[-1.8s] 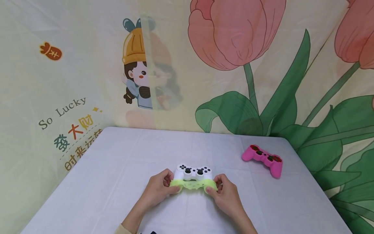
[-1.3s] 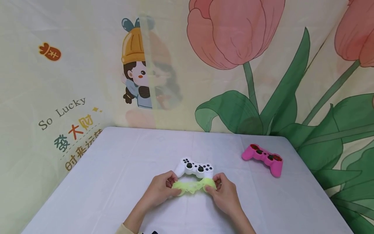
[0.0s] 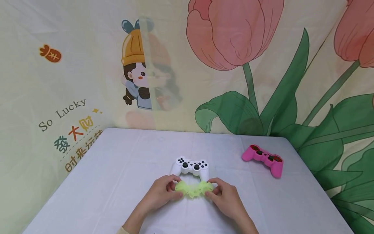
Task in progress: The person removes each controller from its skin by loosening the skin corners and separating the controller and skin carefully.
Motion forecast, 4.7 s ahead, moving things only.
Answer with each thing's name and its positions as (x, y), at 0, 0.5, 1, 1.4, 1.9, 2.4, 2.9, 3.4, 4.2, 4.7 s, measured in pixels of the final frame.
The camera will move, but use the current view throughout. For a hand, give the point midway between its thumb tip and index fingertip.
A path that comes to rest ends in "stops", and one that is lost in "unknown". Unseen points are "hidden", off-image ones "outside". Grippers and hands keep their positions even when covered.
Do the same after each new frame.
light green silicone controller skin: (193, 190) (193, 190) (193, 190) (192, 185) stops
left hand: (181, 190) (182, 187) (179, 184) (172, 181) (173, 177) (173, 174) (175, 174) (178, 180) (177, 177) (176, 176)
right hand: (204, 190) (204, 191) (204, 190) (212, 186) (210, 180) (211, 177) (208, 177) (205, 182) (209, 179) (210, 179)

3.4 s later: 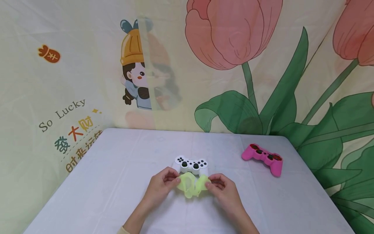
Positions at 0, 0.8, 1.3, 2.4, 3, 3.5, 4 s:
light green silicone controller skin: (193, 185) (193, 183) (193, 182) (193, 176) (194, 178) (194, 182) (191, 182)
left hand: (178, 179) (177, 176) (176, 176) (174, 171) (175, 174) (178, 177) (174, 176)

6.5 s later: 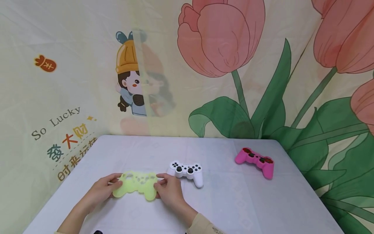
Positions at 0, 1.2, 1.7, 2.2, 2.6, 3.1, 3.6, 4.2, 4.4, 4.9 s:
white game controller: (185, 170) (185, 170) (185, 170) (185, 171) (185, 170) (176, 163) (159, 156) (143, 157) stops
left hand: (120, 179) (159, 164) (173, 168) (175, 170) (175, 169) (165, 163) (149, 156) (135, 158) stops
right hand: (153, 182) (194, 167) (199, 172) (195, 174) (194, 173) (186, 166) (169, 159) (154, 160) stops

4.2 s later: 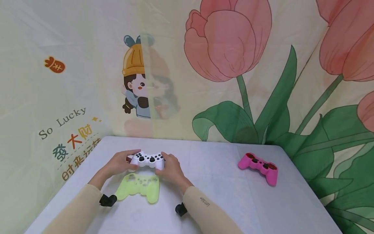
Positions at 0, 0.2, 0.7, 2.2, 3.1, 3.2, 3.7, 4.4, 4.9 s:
red controller in pink skin: (259, 165) (259, 165) (259, 165) (259, 165) (259, 165) (259, 165) (261, 165) (260, 165) (249, 164)
left hand: (138, 159) (136, 160) (136, 161) (186, 148) (232, 157) (236, 157) (242, 158) (245, 161) (235, 158)
right hand: (157, 163) (155, 163) (156, 163) (246, 153) (277, 168) (278, 168) (278, 169) (275, 168) (264, 167)

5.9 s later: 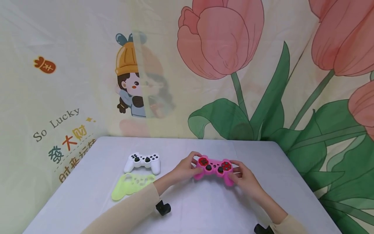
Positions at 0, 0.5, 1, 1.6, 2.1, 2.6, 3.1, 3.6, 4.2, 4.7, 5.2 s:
red controller in pink skin: (214, 168) (202, 172) (198, 174) (197, 176) (198, 177) (198, 178) (197, 177) (195, 179) stops
left hand: (202, 164) (190, 167) (185, 170) (185, 173) (186, 173) (187, 172) (186, 173) (186, 178) stops
right hand: (228, 169) (215, 170) (210, 172) (209, 175) (207, 173) (206, 174) (206, 177) (205, 181) (205, 181) (201, 181) (201, 177)

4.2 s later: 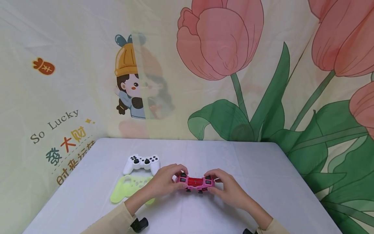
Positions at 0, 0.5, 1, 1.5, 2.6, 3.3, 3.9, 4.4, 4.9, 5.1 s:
right hand: (205, 183) (201, 183) (201, 179) (203, 180) (205, 182) (202, 178) (208, 174) (212, 176) stops

